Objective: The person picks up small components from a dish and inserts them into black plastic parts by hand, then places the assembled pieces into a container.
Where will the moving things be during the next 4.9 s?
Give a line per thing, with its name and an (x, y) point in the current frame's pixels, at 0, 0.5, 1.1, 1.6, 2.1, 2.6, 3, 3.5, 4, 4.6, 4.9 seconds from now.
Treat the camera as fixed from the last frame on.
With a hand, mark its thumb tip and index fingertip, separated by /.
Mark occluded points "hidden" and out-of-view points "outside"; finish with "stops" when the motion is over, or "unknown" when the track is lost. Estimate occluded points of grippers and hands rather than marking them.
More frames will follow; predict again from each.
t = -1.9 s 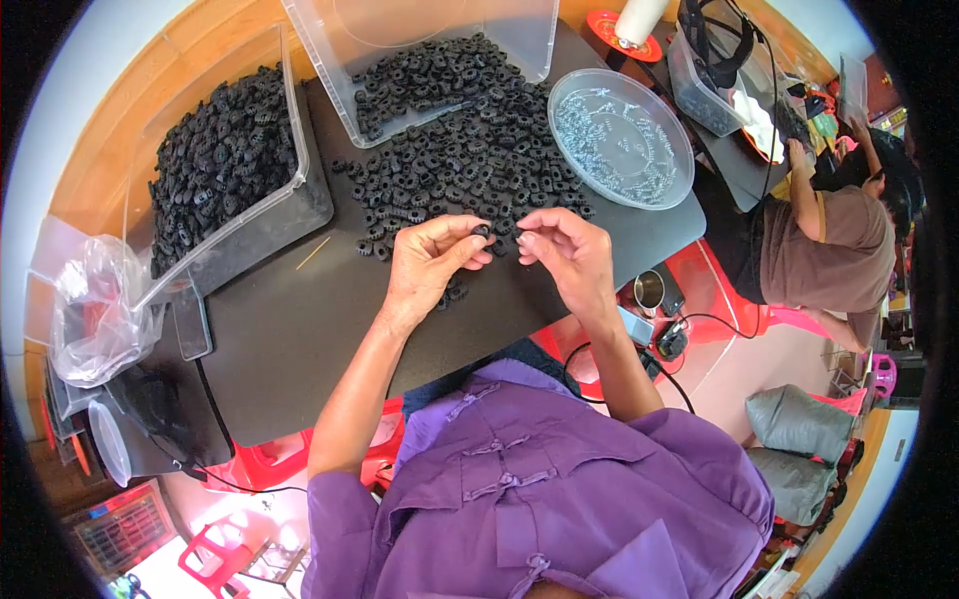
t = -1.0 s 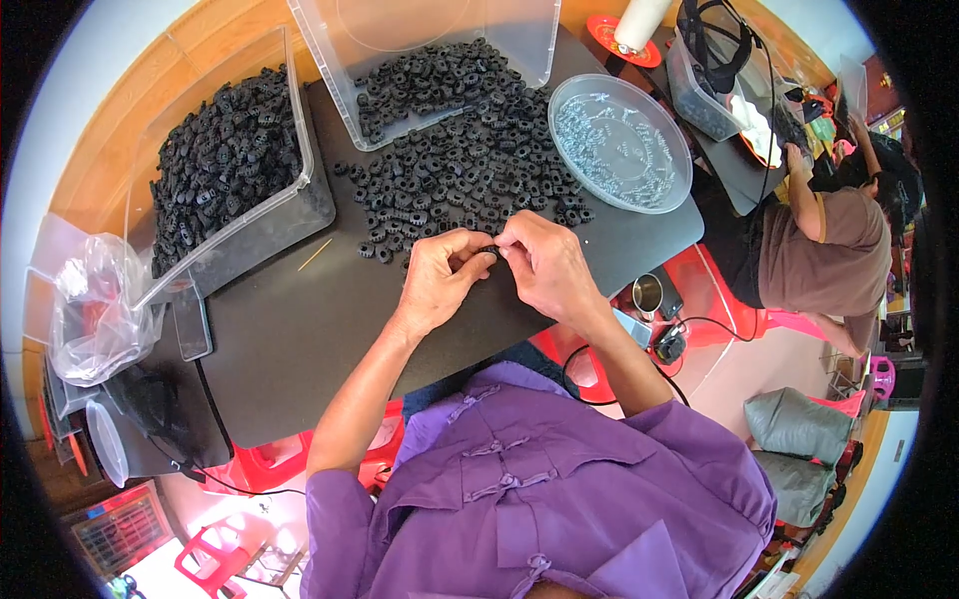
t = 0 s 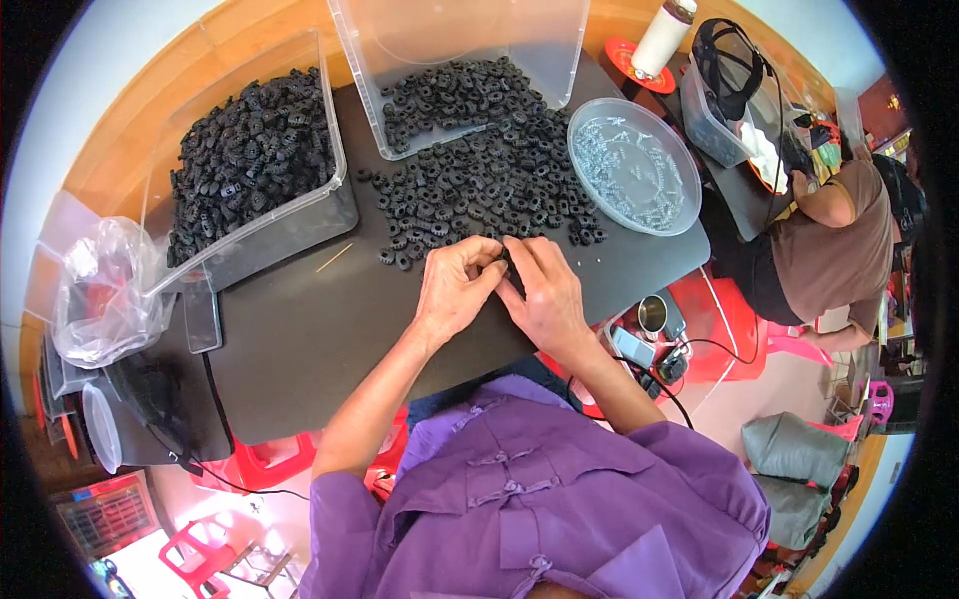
left hand: (498, 265)/(500, 255) (503, 262)/(509, 264) (492, 252)/(498, 250) (190, 107)/(177, 95) (498, 90)/(484, 60) (509, 164)/(504, 128) (491, 132)/(497, 115) (462, 108)/(470, 86) (495, 197)/(497, 168) (463, 225)/(470, 201) (445, 213)/(449, 192)
right hand: (505, 277)/(511, 242) (506, 274)/(510, 244) (503, 277)/(518, 225) (553, 281)/(558, 259) (544, 292)/(548, 277) (544, 295)/(544, 282) (544, 296)/(546, 282) (546, 290)/(547, 278) (564, 286)/(565, 276) (624, 169)/(628, 154) (620, 179)/(622, 167)

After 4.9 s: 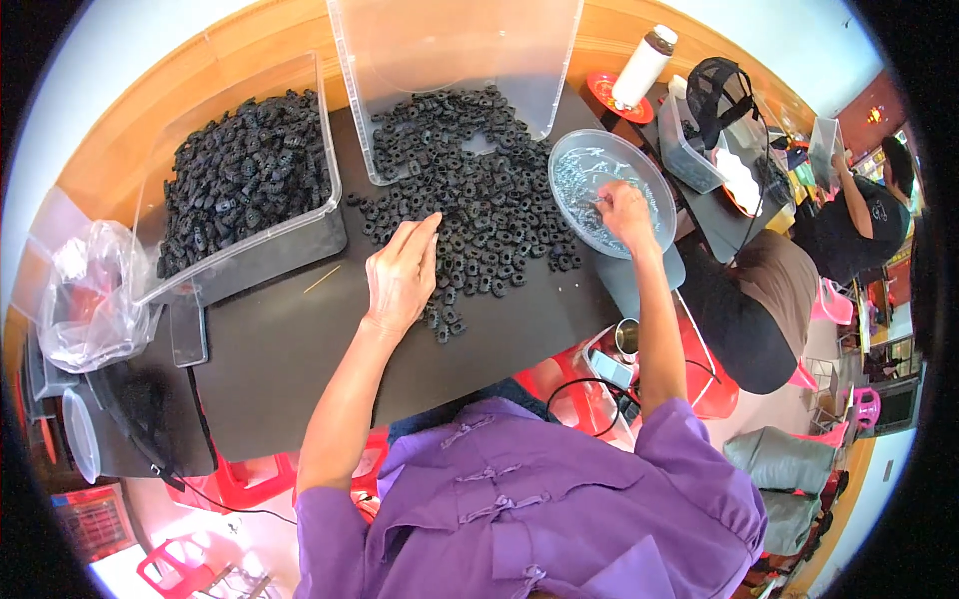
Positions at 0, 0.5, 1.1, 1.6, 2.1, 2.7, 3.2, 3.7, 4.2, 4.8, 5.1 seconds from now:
small black plastic part: hidden hidden hidden (456, 246) (470, 256) (476, 259) (472, 256) (454, 238) (446, 245) (469, 246) (471, 250)
left hand: (430, 238)/(435, 218) (424, 230)/(428, 216) (468, 246)/(474, 230) (459, 255)/(458, 235) (469, 265)/(470, 248) (474, 267)/(471, 254) (474, 266)/(472, 252) (458, 247)/(452, 232) (446, 254)/(442, 237) (462, 255)/(463, 239) (465, 259)/(468, 246)
right hand: (598, 207)/(600, 195) (605, 202)/(604, 192) (593, 221)/(591, 210) (609, 193)/(604, 187) (500, 250)/(499, 242) (491, 258)/(493, 254) (487, 258)/(489, 245) (499, 181)/(497, 172) (493, 182)/(491, 174) (484, 246)/(477, 232) (486, 247)/(481, 235)

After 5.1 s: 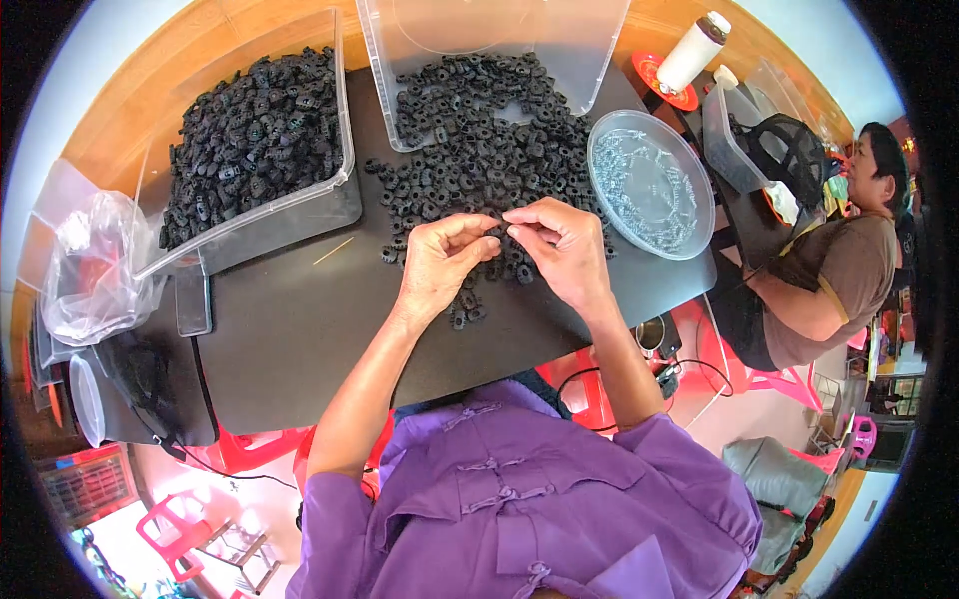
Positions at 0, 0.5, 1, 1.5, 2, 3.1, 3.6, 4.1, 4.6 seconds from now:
small black plastic part: (498, 229) (507, 248) (501, 244) (514, 247) (520, 255) hidden hidden hidden hidden
left hand: (490, 238)/(495, 225) (501, 258)/(505, 246) (491, 250)/(499, 234) (504, 256)/(506, 248) (514, 264)/(514, 265) (293, 120)/(258, 83) (497, 267)/(459, 197) (494, 261)/(459, 199) (463, 243)/(464, 214)
right hand: (514, 228)/(510, 215) (522, 246)/(519, 241) (520, 242)/(515, 232) (511, 272)/(519, 230) (520, 275)/(523, 242) (539, 270)/(540, 257) (480, 203)/(477, 160) (543, 209)/(542, 178) (504, 203)/(501, 194)

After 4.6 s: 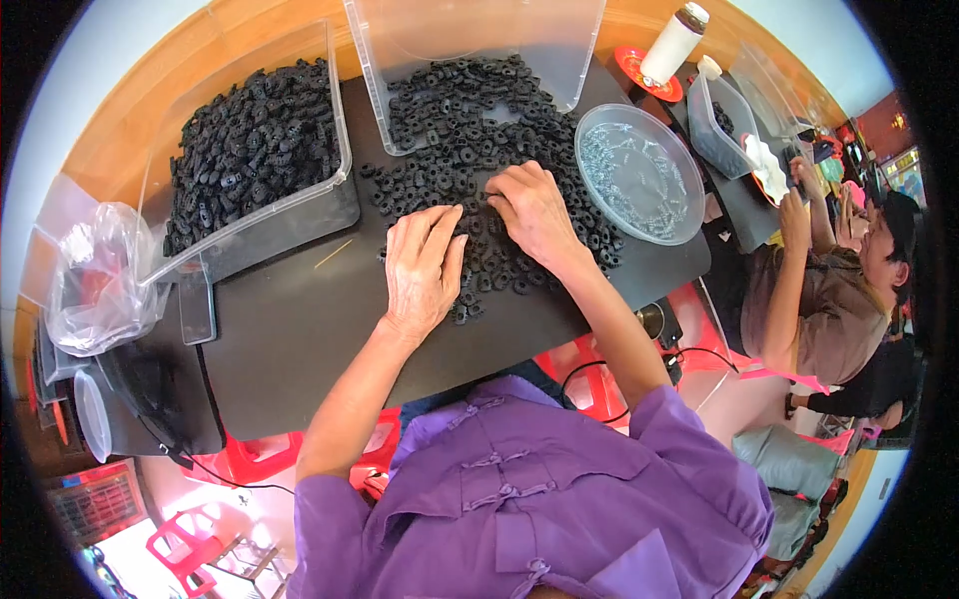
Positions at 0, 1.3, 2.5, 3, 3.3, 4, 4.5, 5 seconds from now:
small black plastic part: hidden (467, 232) (464, 228) (458, 222) (464, 227) (482, 241) (478, 249) (469, 244)
left hand: (457, 239)/(457, 210) (469, 239)/(471, 222) (465, 236)/(468, 219) (460, 230)/(462, 213) (462, 232)/(468, 216) (476, 248)/(481, 234) (479, 258)/(479, 248) (466, 253)/(468, 240)
right hand: (496, 200)/(493, 191) (619, 167)/(617, 159) (519, 206)/(526, 201) (497, 208)/(501, 198) (512, 209)/(508, 200) (497, 237)/(491, 228) (495, 241)/(493, 237) (484, 250)/(475, 238)

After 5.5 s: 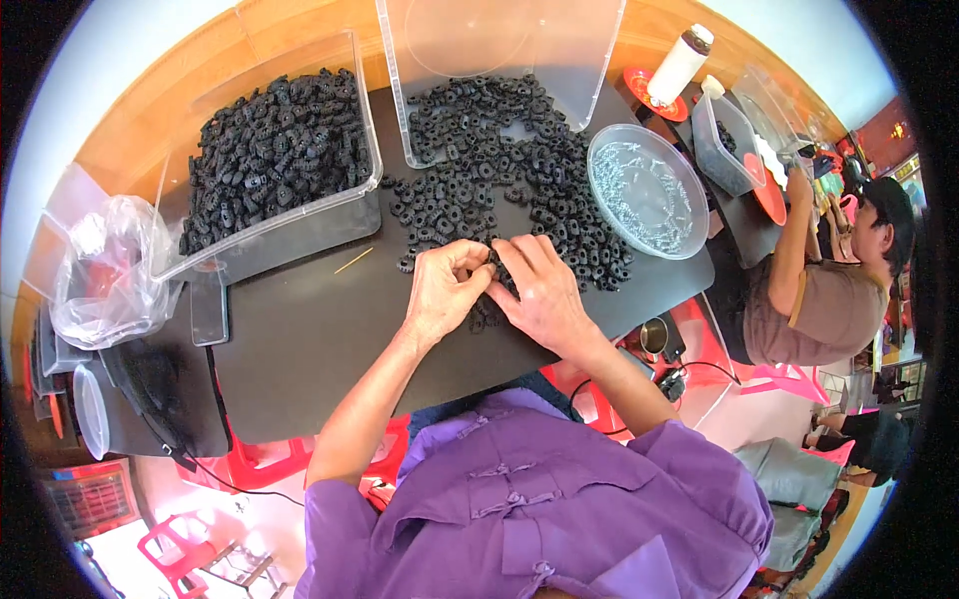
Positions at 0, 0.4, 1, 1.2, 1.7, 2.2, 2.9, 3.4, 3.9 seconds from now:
left hand: (487, 266)/(488, 261) (492, 270)/(494, 264) (492, 277)/(495, 275) (494, 275)/(497, 274) (268, 114)/(248, 85) (483, 220)/(477, 186) (489, 223)/(493, 207) (501, 220)/(498, 211) (472, 229)/(472, 209)
right hand: (495, 284)/(500, 248) (495, 282)/(503, 256) (492, 293)/(497, 269) (491, 293)/(496, 264) (549, 288)/(551, 273) (549, 292)/(550, 282) (581, 251)/(583, 242) (615, 224)/(615, 216) (645, 184)/(645, 184)

